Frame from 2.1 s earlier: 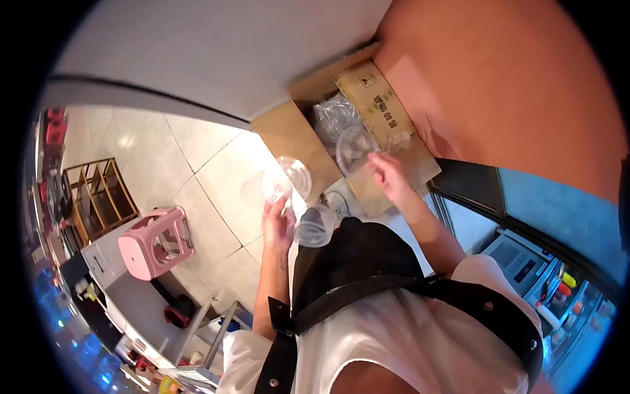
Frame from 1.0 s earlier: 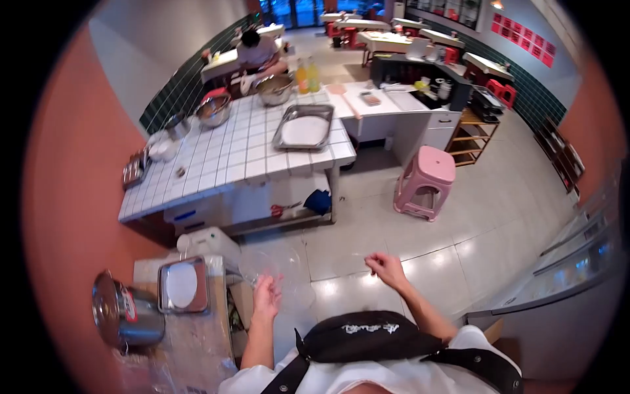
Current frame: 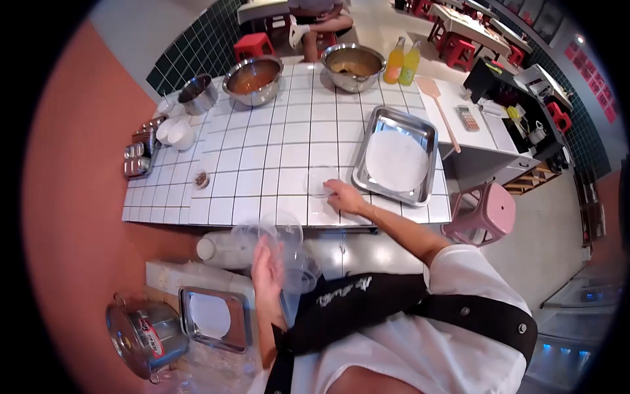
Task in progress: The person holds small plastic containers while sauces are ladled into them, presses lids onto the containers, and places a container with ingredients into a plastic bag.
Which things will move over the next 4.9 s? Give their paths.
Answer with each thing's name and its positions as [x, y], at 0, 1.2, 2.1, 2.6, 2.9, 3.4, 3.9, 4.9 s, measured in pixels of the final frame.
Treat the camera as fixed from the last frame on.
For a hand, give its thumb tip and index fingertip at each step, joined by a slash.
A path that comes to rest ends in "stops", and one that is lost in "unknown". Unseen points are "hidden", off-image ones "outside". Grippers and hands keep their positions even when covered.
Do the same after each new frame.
clear plastic sauce container: [280, 232] [274, 117] [298, 112] [306, 91] [320, 87] [323, 76] [324, 67] [339, 55]
clear plastic sauce container: [298, 271] [297, 154] [321, 124] [336, 127] stops
clear round plastic lid: [322, 182] [319, 175] [331, 151] stops
clear round plastic lid: [322, 182] [319, 175] [331, 151] stops
metal ladle with brown sauce: [354, 75] [354, 75] [354, 75] [354, 75] [358, 62] [360, 67] [368, 67] [366, 36]
left hand: [265, 247]/[264, 236] [274, 123]/[274, 122] [296, 105]/[295, 109] [296, 83]/[305, 92] [303, 78]/[310, 88] [312, 76]/[315, 82] [313, 67]/[313, 74] [332, 53]/[332, 60]
right hand: [331, 199]/[327, 182] [323, 171]/[317, 157] [322, 114]/[329, 93] [359, 89]/[374, 74] [357, 53]/[362, 57] [364, 51]/[362, 57] [368, 51]/[368, 57] [384, 14]/[378, 22]

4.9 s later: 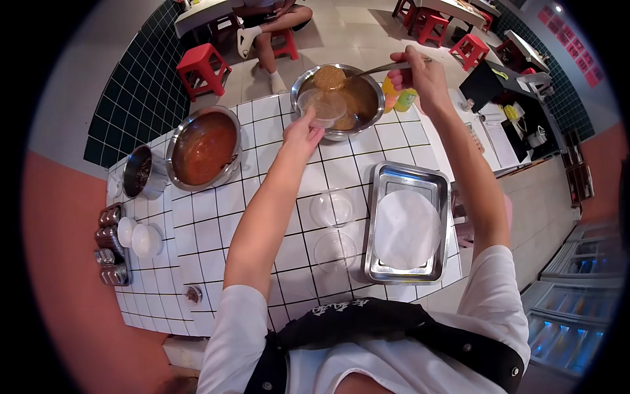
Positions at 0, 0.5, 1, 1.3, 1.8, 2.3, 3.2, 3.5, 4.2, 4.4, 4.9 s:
clear plastic sauce container: [323, 107] [320, 105] [302, 109] [291, 114] [309, 113] [318, 102] [295, 114] [299, 114] [323, 95] [319, 96] [306, 103]
metal ladle with brown sauce: [364, 73] [347, 106] [356, 100] [350, 112] [363, 73] [346, 103] [353, 115] [358, 86] [353, 88] [348, 99] [368, 84]
left hand: [311, 107]/[312, 115] [307, 112]/[308, 114] [289, 118]/[293, 121] [279, 123]/[283, 125] [296, 118]/[297, 123] [308, 110]/[308, 112] [285, 123]/[285, 126] [287, 122]/[288, 125] [313, 105]/[312, 108] [310, 106]/[310, 109] [296, 114]/[296, 115]
right hand: [408, 49]/[393, 60] [380, 130]/[378, 117] [377, 90]/[371, 96] [369, 93]/[360, 104] [408, 48]/[392, 59] [372, 160]/[372, 142] [382, 96]/[371, 104] [394, 64]/[381, 74] [373, 146]/[376, 125] [370, 143]/[370, 126] [411, 81]/[394, 86]

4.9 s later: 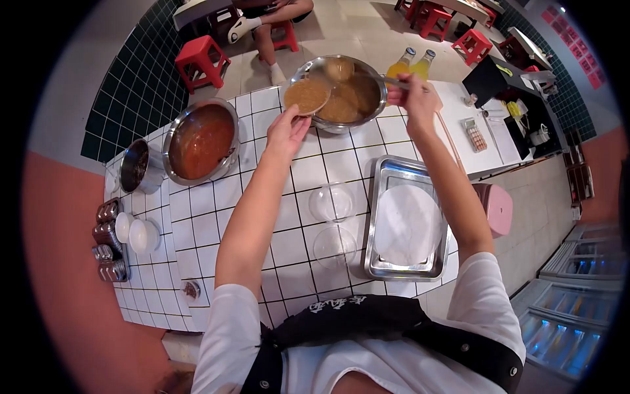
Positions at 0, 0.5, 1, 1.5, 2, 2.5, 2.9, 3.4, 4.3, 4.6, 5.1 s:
clear plastic sauce container: [306, 95] [284, 173] [279, 196] [270, 203] [271, 214] stops
clear round plastic lid: [335, 246] [335, 246] [335, 246] [328, 238] [332, 244] [267, 201] [267, 221] stops
metal ladle with brown sauce: [371, 76] [370, 114] [363, 116] stops
left hand: [296, 106]/[296, 107] [273, 189]/[276, 187] [271, 213]/[268, 206] [259, 221]/[257, 214] [258, 227]/[254, 227] [254, 233]/[254, 231] [246, 231]/[248, 230] [257, 229]/[248, 221] [274, 240]/[250, 211] [276, 240]/[250, 210] [292, 264]/[284, 251]
right hand: [416, 74]/[398, 79] [384, 118]/[394, 121] [343, 188]/[345, 185] [337, 222]/[334, 218] [339, 230]/[340, 224] [281, 218]/[274, 212] [269, 241]/[259, 233] [278, 210]/[275, 203] [285, 237]/[265, 201] [285, 236]/[277, 206] [326, 242]/[325, 234]

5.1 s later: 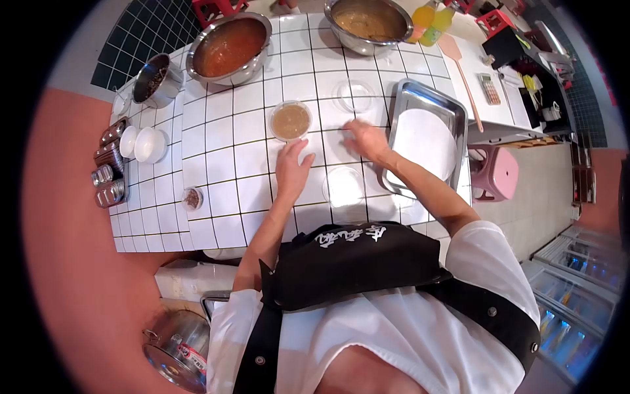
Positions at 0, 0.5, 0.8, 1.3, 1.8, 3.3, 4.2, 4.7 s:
clear plastic sauce container: [352, 97] [291, 118] [240, 124] [231, 124] [219, 105] [218, 55] [203, 68] [190, 86]
metal ladle with red sauce: [260, 51] [260, 51] [260, 51] [231, 53] [250, 47] [211, 19] [246, 32] [245, 46]
left hand: [312, 157]/[305, 142] [273, 130]/[274, 127] [227, 139]/[233, 139] [214, 134]/[218, 136] [202, 122]/[209, 122] [197, 64]/[204, 68] [188, 82]/[195, 81] [176, 94]/[186, 82]
right hand: [348, 140]/[348, 132] [321, 133]/[312, 129] [266, 57]/[277, 43] [216, 46]/[226, 46] [241, 29]/[244, 35] outside/[218, 1] [250, 11]/[246, 24] [248, 26]/[240, 44]

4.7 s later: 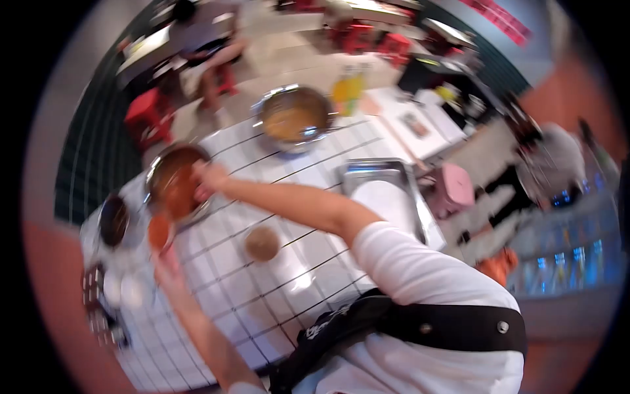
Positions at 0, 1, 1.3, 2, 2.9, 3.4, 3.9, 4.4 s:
clear plastic sauce container: [160, 231] [166, 214] [168, 195] [162, 203] [158, 228] [165, 202] [163, 204] [158, 218]
metal ladle with red sauce: [197, 181] [172, 154] [156, 173] [173, 155] [182, 178] [153, 181] [160, 183] [193, 195]
left hand: [153, 246]/[157, 231] [160, 228]/[166, 227] [163, 209]/[168, 209] [160, 219]/[165, 219] [155, 245]/[159, 243] [164, 215]/[167, 216] [160, 220]/[165, 219] [155, 237]/[160, 235]
right hand: [196, 162]/[193, 182] [179, 112]/[179, 132] [167, 141]/[168, 150] [209, 113]/[197, 131] [189, 135]/[188, 151] [167, 151]/[167, 160] [192, 141]/[187, 160] [192, 172]/[198, 184]

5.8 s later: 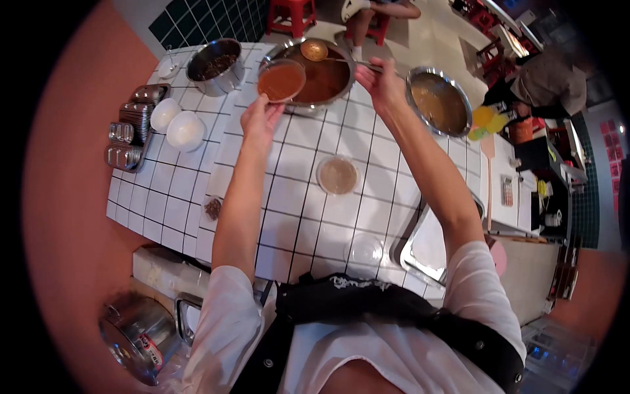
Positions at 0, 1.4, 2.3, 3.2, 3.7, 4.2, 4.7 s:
clear plastic sauce container: [282, 81] [331, 230] [332, 228] [334, 231] stops
clear round plastic lid: [366, 249] [377, 247] [342, 231] stops
metal ladle with red sauce: [343, 60] [331, 105] stops
left hand: [265, 94]/[268, 97] [312, 235]/[315, 228] [309, 229]/[309, 223] [317, 236]/[315, 218] [333, 249]/[325, 211] [327, 250]/[323, 213] [328, 248]/[321, 211]
right hand: [391, 59]/[371, 61] [394, 230]/[392, 224] [335, 245]/[331, 236] [351, 220]/[350, 214] [346, 250]/[344, 208] stops

